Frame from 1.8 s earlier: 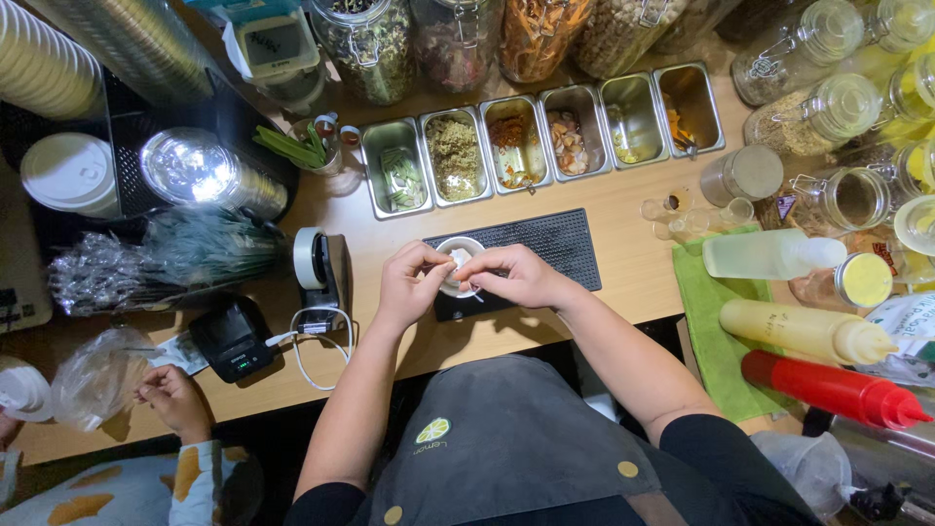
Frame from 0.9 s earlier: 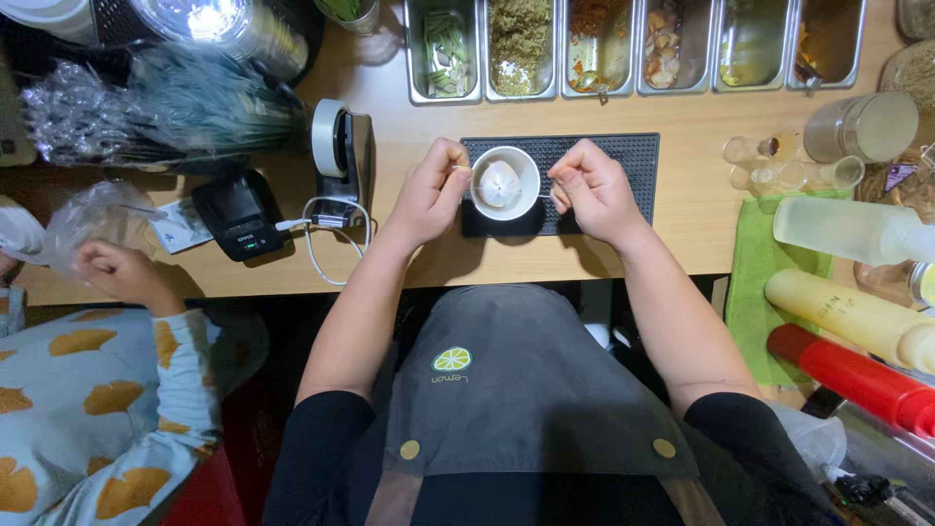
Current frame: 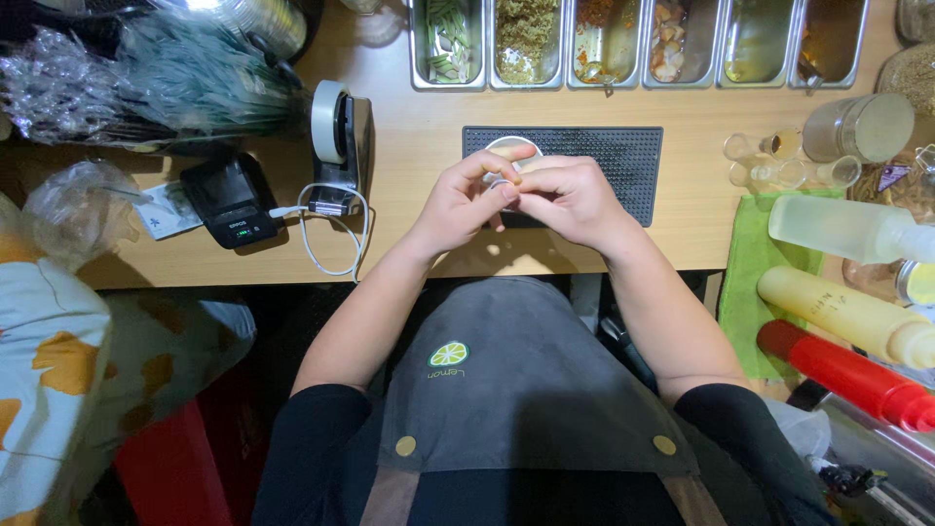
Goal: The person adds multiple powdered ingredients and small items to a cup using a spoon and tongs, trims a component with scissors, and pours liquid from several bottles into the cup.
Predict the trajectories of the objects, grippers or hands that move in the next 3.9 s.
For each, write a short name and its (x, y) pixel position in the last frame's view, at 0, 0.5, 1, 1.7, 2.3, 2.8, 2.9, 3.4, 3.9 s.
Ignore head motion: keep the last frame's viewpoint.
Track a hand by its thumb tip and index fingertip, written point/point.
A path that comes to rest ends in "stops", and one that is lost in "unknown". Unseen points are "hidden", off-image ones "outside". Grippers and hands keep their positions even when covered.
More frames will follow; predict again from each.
scissors with grey and red handles: hidden hidden hidden hidden hidden hidden hidden (468, 40) (600, 202)
left hand: (511, 190)/(514, 177) (508, 189)/(508, 185) (496, 181)/(495, 176) (492, 180)/(489, 177) (517, 237)/(520, 217) (416, 293)/(411, 266) (407, 294)/(404, 264) (408, 271)/(412, 258) (491, 192)/(479, 181)
right hand: (514, 202)/(509, 189) (527, 182)/(518, 172) (521, 194)/(515, 194) (538, 181)/(530, 177) (514, 263)/(503, 210) (436, 49)/outside outside (498, 89)/(493, 74) (615, 242)/(617, 204)

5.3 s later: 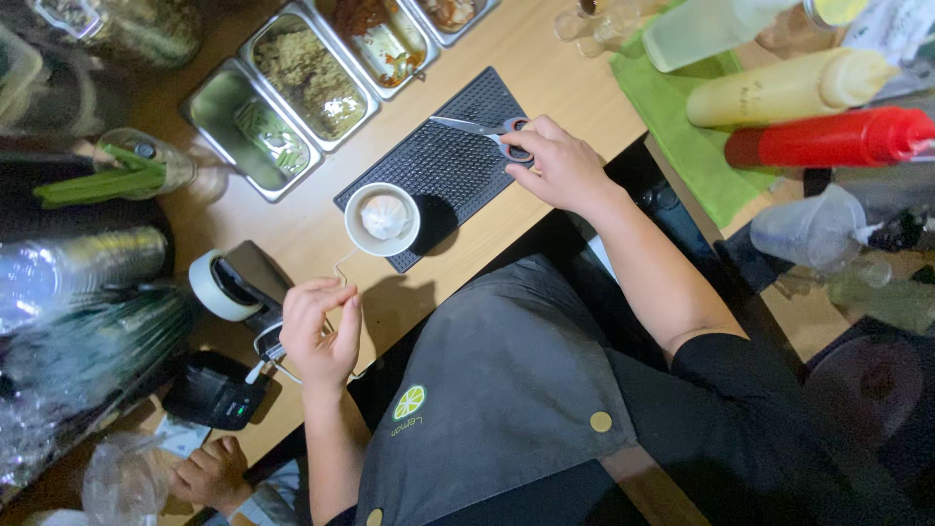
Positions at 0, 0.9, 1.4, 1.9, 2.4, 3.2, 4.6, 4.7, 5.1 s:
scissors with grey and red handles: (492, 133) (469, 135) stops
piece of white string: (342, 273) (304, 268) stops
clear plastic jigger: outside outside (638, 19) (530, 251) (454, 285) (262, 370) (295, 288) stops
yellow squeeze bottle: (785, 88) (785, 88) (785, 88) (785, 88) (769, 89) (444, 75) (333, 39) (324, 44) (320, 52)
left hand: (359, 295)/(353, 289) (500, 270)/(503, 259) (503, 268)/(504, 259) (512, 277)/(515, 233) (470, 287)/(471, 249) (338, 317)/(314, 293) (357, 247)/(335, 229) stops
right hand: (514, 174)/(508, 149) (569, 93)/(597, 28) (575, 106)/(609, 36) (594, 268)/(586, 240) (767, 98)/(889, 62) (471, 42)/outside (346, 142)/(307, 177) (340, 143)/(307, 182) (325, 131)/(291, 175)

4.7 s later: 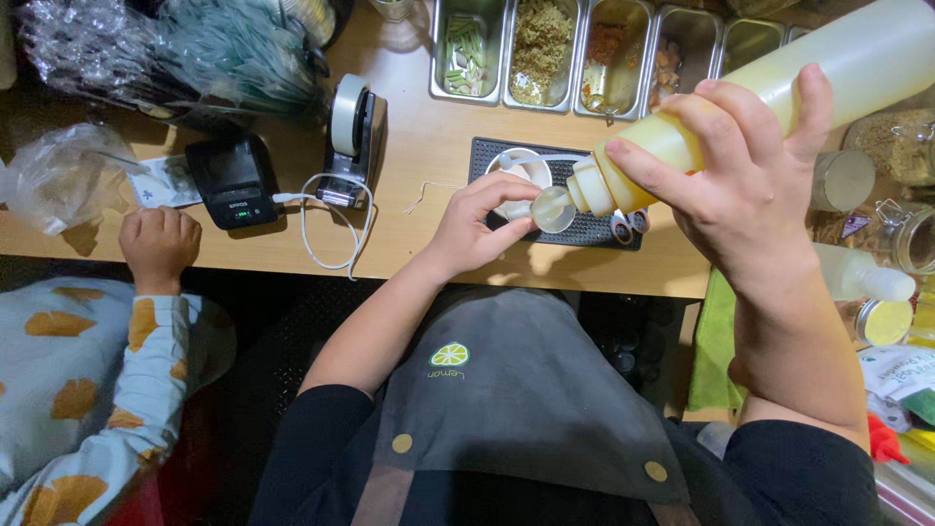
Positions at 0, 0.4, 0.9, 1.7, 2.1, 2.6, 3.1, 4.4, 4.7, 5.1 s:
clear plastic jigger: (544, 210) (540, 211) (535, 209) (537, 216) (533, 221) (505, 201) (493, 189) (710, 194) stops
clear plastic jigger: (742, 221) (742, 221) (742, 221) (742, 221) (742, 221) (742, 221) (742, 221) (742, 221) (755, 248) (704, 272)
yellow squeeze bottle: (757, 102) (754, 103) (757, 105) (748, 140) (667, 194) (676, 225) (801, 377) (849, 366) stops
translucent flip-cap bottle: (858, 273) (858, 273) (858, 273) (858, 273) (858, 273) (858, 273) (858, 273) (858, 273) (925, 312) (846, 302)
left hand: (529, 223)/(534, 197) (526, 223)/(531, 196) (525, 223)/(530, 196) (528, 226)/(534, 202) (526, 229)/(535, 206) (482, 213)/(498, 189) (483, 202)/(496, 172) (724, 270)/(766, 243) (719, 283)/(760, 258) (675, 305)/(710, 289)
right hand: (663, 154)/(619, 155) (670, 140)/(614, 141) (673, 149)/(622, 145) (682, 170)/(638, 157) (632, 217)/(650, 157) (635, 244)/(688, 192) (773, 380)/(852, 368) (841, 303)/(911, 311) (877, 314)/(868, 291) (779, 307)/(811, 295)

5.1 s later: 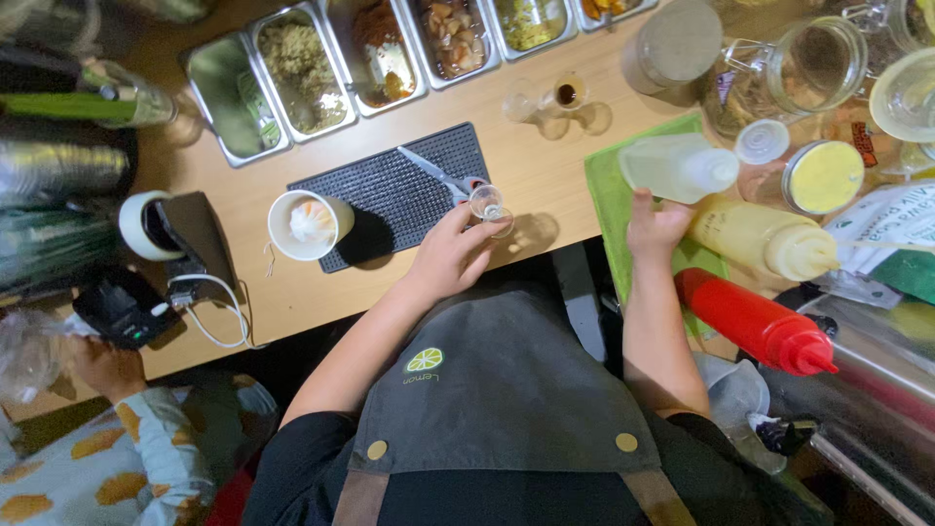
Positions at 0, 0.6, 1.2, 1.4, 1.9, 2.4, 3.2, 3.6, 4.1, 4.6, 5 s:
clear plastic jigger: (489, 206) (312, 273) (258, 281) (263, 282) (273, 279) (275, 277) (265, 272) (253, 271) (246, 245) (249, 241) (254, 235)
translucent flip-cap bottle: (676, 168) (426, 140) (283, 162) (293, 166) (312, 163) (310, 157) (358, 171) (392, 179) (367, 192) (417, 222) (651, 173)
left hand: (489, 249)/(505, 221) (318, 311)/(320, 295) (267, 311)/(263, 302) (272, 306)/(269, 299) (279, 299)/(274, 293) (283, 297)/(276, 293) (274, 292)/(270, 287) (265, 289)/(260, 280) (247, 273)/(228, 262) (246, 258)/(234, 241) (246, 253)/(239, 241)
right hand: (649, 192)/(700, 157) (407, 164)/(364, 152) (255, 214)/(219, 224) (263, 216)/(227, 226) (279, 205)/(242, 218) (273, 201)/(248, 210) (321, 220)/(319, 160) (357, 220)/(362, 162) (342, 216)/(334, 172) (395, 236)/(407, 210) (651, 173)/(685, 164)

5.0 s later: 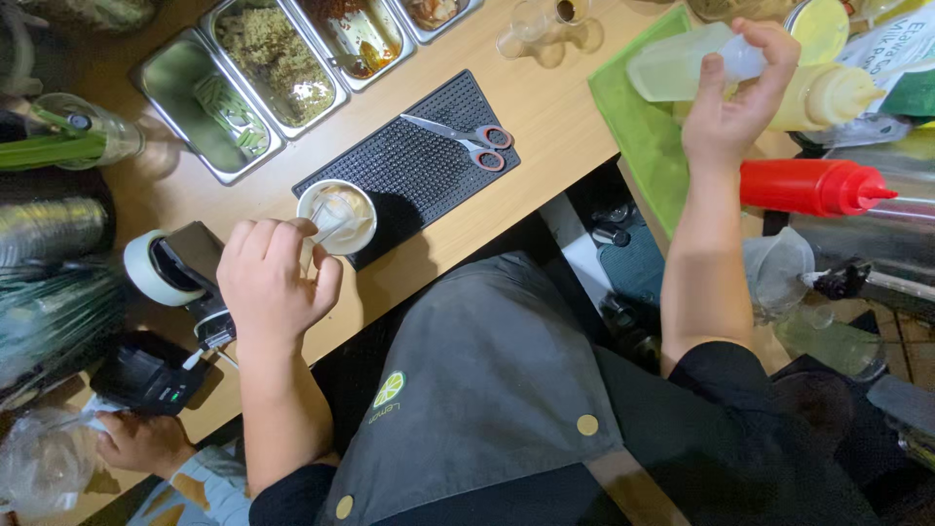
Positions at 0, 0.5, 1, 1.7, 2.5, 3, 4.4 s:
clear plastic jigger: (324, 224) (323, 227) (317, 242) (364, 201) (348, 194) (338, 197) (347, 197)
translucent flip-cap bottle: (694, 64) (643, 74) stops
left hand: (318, 248)/(310, 234) (329, 254)/(297, 244) (316, 284)/(253, 281) (311, 271)/(303, 272) (358, 211)/(300, 185) stops
right hand: (711, 56)/(750, 35) (489, 164)/(485, 157) (321, 246)/(282, 239) (335, 238)/(315, 225) (322, 228)/(296, 204) (323, 222)/(281, 207) (320, 227)/(306, 204)

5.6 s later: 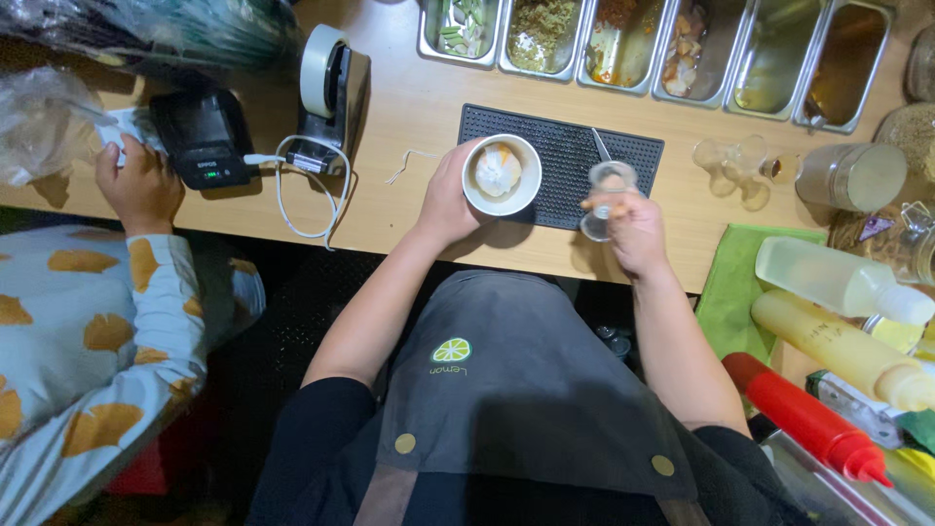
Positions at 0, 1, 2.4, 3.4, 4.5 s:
white paper cup: (501, 175) (211, 192) (75, 202) (75, 202) hidden
white tea bag pouch: (497, 171) (200, 197) (72, 203) (72, 203) hidden
clear plastic jigger: (606, 200) (674, 174) (674, 174) (674, 174) hidden
left hand: (506, 199)/(487, 142) (245, 201)/(165, 182) (224, 274)/(169, 268) (401, 215)/(405, 213) (385, 171)/(378, 170)
right hand: (614, 212)/(591, 206) (678, 201)/(703, 198) (440, 210)/(440, 196) (392, 224)/(384, 203) (590, 38)/(591, 39)

